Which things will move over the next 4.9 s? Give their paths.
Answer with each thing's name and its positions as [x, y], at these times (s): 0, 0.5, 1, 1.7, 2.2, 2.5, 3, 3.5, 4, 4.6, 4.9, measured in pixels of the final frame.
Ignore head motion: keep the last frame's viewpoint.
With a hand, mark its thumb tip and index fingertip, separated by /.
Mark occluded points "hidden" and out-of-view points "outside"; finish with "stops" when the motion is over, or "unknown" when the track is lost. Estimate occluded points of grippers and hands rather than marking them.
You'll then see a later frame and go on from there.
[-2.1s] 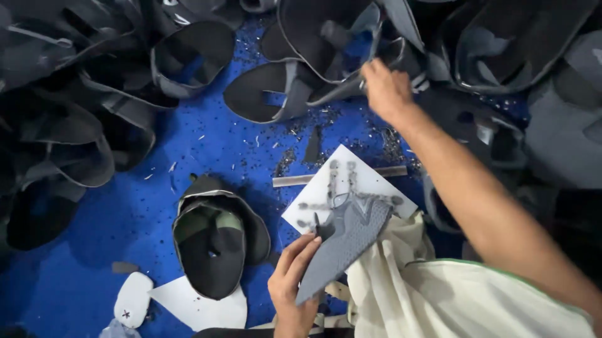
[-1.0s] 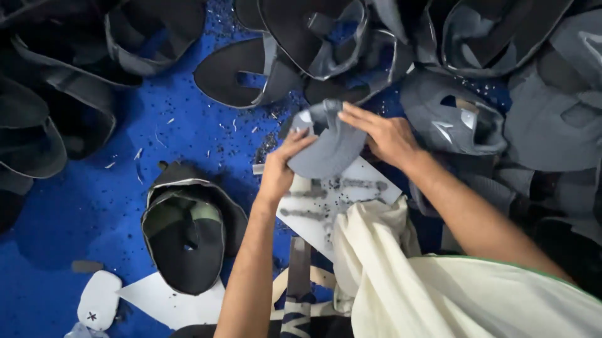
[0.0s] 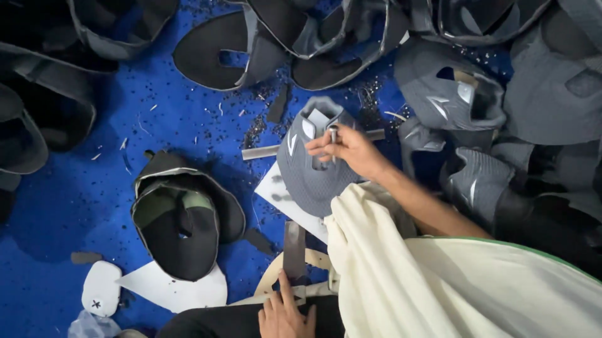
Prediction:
flat metal bar with wrapped handle: [293, 277] [264, 265] [304, 225] [306, 217] [313, 200] [266, 325] [225, 238] [292, 226] outside [269, 285] [235, 244]
small metal hole punch: [333, 143] [327, 152] [341, 128] [335, 141] [333, 133] [331, 127] [336, 115] [350, 104] [309, 144] [310, 153] [313, 129]
left hand: [313, 313]/[278, 272] outside/[270, 289] [321, 263]/[300, 251] [321, 247]/[304, 237] [323, 240]/[303, 225] [309, 276]/[271, 273] [312, 263]/[279, 258] [311, 252]/[291, 245] [274, 335]/[256, 327] [306, 244]/[278, 236] [300, 266]/[259, 254]
right hand: [328, 144]/[327, 145] [324, 161]/[321, 159] [331, 132]/[324, 140] [332, 137]/[325, 135] [326, 148]/[316, 145] [326, 129]/[320, 131] [332, 108]/[327, 116] [342, 113]/[340, 118] [304, 153]/[298, 153] [306, 156]/[303, 158] [308, 126]/[305, 130]

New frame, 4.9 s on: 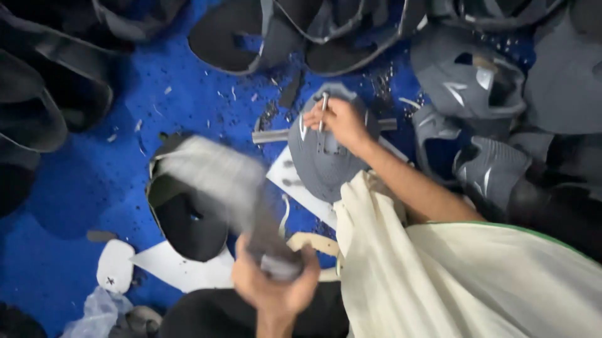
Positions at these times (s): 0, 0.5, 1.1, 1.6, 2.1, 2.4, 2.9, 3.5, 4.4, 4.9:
gray knit shoe upper: [329, 144] [329, 146] [327, 145] [331, 141] [313, 96] hidden hidden hidden hidden hidden
gray knit shoe upper: [243, 38] [243, 38] [243, 38] [243, 38] [243, 38] [243, 38] [308, 150] [302, 81] [326, 146] [324, 157]
flat metal bar with wrapped handle: [246, 216] [233, 218] [237, 302] [288, 260] [305, 271] stops
small metal hole punch: [323, 113] [324, 107] [324, 97] [398, 91] [395, 101] [393, 108] hidden hidden hidden outside
left hand: [309, 244]/[268, 231] [303, 230]/[272, 227] [302, 253]/[279, 249] [288, 294]/[264, 268] [299, 94]/[269, 68] [282, 30]/outside [309, 214]/[316, 192] [272, 110]/[278, 84] [329, 214]/[338, 186] [326, 215]/[336, 189]
right hand: [318, 110]/[315, 114] [320, 102]/[316, 106] [320, 95]/[317, 97] [395, 85]/[385, 85] [384, 83]/[368, 72] [386, 102]/[371, 101] [377, 143]/[369, 136] [334, 70]/[321, 41] [370, 174]/[348, 155] outside/[564, 321]

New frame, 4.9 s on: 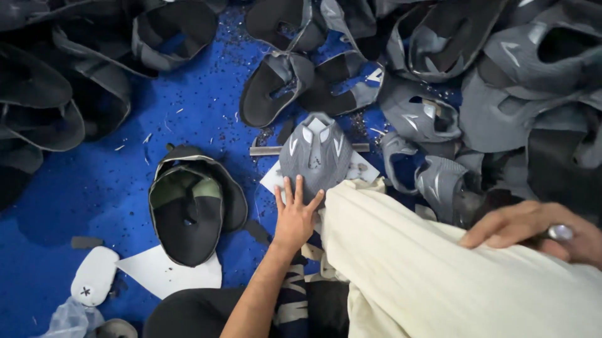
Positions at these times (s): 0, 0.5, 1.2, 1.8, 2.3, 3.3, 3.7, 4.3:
flat metal bar with wrapped handle: [292, 291] [292, 291] [292, 291] [292, 291] [292, 291] [286, 264] [276, 252] [235, 309]
small metal hole punch: [560, 232] [481, 175] [368, 229] [343, 139] [341, 147] [322, 151] [322, 158] [322, 144]
left hand: [314, 213]/[323, 189] [313, 214]/[324, 191] [316, 208]/[325, 188] [316, 207]/[321, 187] [354, 267]/[347, 248] [304, 282]/[278, 242] [313, 214]/[300, 210] [252, 263]/[257, 257]
right hand: [535, 239]/[484, 234] [456, 183]/[450, 190] [371, 240]/[360, 236] [337, 141]/[330, 140] [336, 144]/[330, 146] [319, 155]/[318, 154] [317, 159]/[310, 151] [319, 146]/[316, 150]

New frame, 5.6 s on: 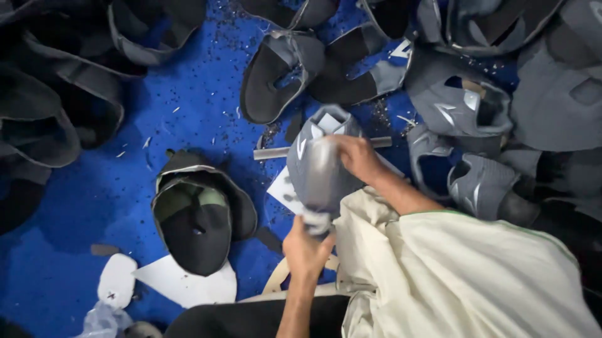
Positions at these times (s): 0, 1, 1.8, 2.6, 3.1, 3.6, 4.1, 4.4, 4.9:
gray knit shoe upper: [326, 160] [328, 156] [325, 165] [327, 161] [325, 164] [327, 164] [298, 66] hidden hidden
gray knit shoe upper: [281, 75] [281, 75] [281, 75] [281, 75] [281, 75] [281, 75] [281, 75] [281, 75] [332, 167]
flat metal bar with wrapped handle: [320, 192] [220, 271] [243, 314] [222, 295] [214, 312] [299, 278] [309, 270] stops
small metal hole punch: hidden [313, 148] [311, 152] [320, 125] [320, 115] [379, 108] [411, 108] hidden hidden
left hand: [330, 233]/[309, 220] [295, 275]/[267, 269] [299, 244]/[284, 246] [303, 241]/[275, 244] [298, 245]/[273, 251] [304, 311]/[277, 279] [282, 73]/[255, 63] [320, 59]/[278, 38] [305, 198]/[265, 179]
right hand: [342, 145]/[329, 139] [306, 147]/[303, 150] [307, 152]/[300, 152] [314, 120]/[312, 126] [316, 110]/[312, 116] [382, 105]/[372, 106] [403, 96]/[389, 90] [393, 110]/[381, 110] [359, 174]/[357, 164]

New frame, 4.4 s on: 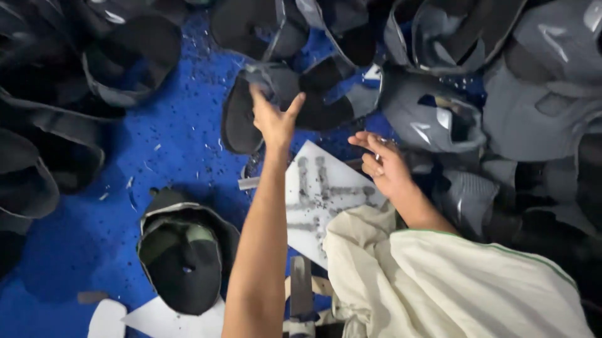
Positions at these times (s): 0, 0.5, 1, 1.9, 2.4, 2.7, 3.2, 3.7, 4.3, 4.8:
gray knit shoe upper: [259, 106] [322, 198] [315, 181] [316, 190] stops
flat metal bar with wrapped handle: [300, 305] [300, 305] [300, 305] [302, 318] outside [266, 259] [304, 241] [306, 241] [273, 248] [281, 253]
small metal hole punch: hidden hidden hidden [325, 179] [324, 199] [332, 162] [331, 173] [331, 166] [334, 140] [346, 134]
left hand: [300, 96]/[258, 80] [292, 239]/[251, 223] [291, 225]/[303, 204] outside/[281, 311] [309, 305]/[285, 284] [303, 280]/[286, 281] [322, 267]/[306, 260] [324, 262]/[306, 254] [312, 274]/[287, 273] [306, 274]/[288, 272]
right hand: [376, 139]/[364, 140] [348, 204]/[346, 193] [355, 193]/[326, 176] [319, 180]/[317, 181] [319, 200]/[310, 190] [326, 165]/[324, 173] [325, 177]/[320, 175] [324, 167]/[325, 174] [332, 134]/[329, 138] [346, 128]/[344, 147]

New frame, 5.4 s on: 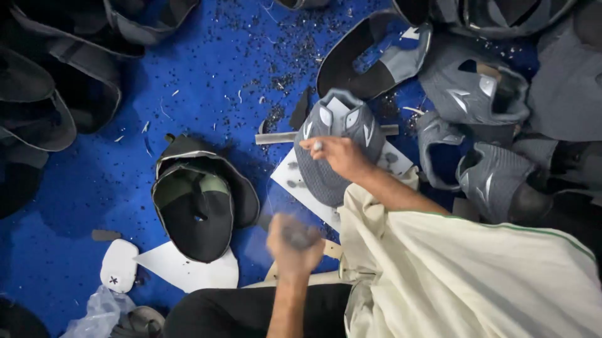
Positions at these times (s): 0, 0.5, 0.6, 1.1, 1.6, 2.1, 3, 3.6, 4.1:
gray knit shoe upper: [373, 54] [373, 54] [373, 54] [373, 54] [373, 54] [373, 54] [380, 56] [333, 95] [342, 144]
flat metal bar with wrapped handle: [287, 235] [315, 189] [312, 192] [305, 187] [306, 189] [308, 194] [319, 263] stops
small metal hole punch: [317, 147] [328, 134] [331, 131] [334, 119] [343, 97] [348, 100] hidden hidden hidden
left hand: [326, 232]/[315, 220] [326, 215]/[305, 214] [327, 219]/[308, 215] [325, 215]/[306, 210] [325, 215]/[307, 212] [323, 229]/[304, 211] [290, 160]/[273, 144] [310, 87]/[308, 72] [325, 197]/[344, 172]
right hand: [322, 144]/[314, 143] [321, 142]/[314, 136] [327, 134]/[326, 130] [328, 117]/[321, 116] [331, 98]/[326, 105] [341, 100]/[337, 105] [365, 45]/[364, 49] [356, 89]/[349, 59] [384, 175]/[364, 148]

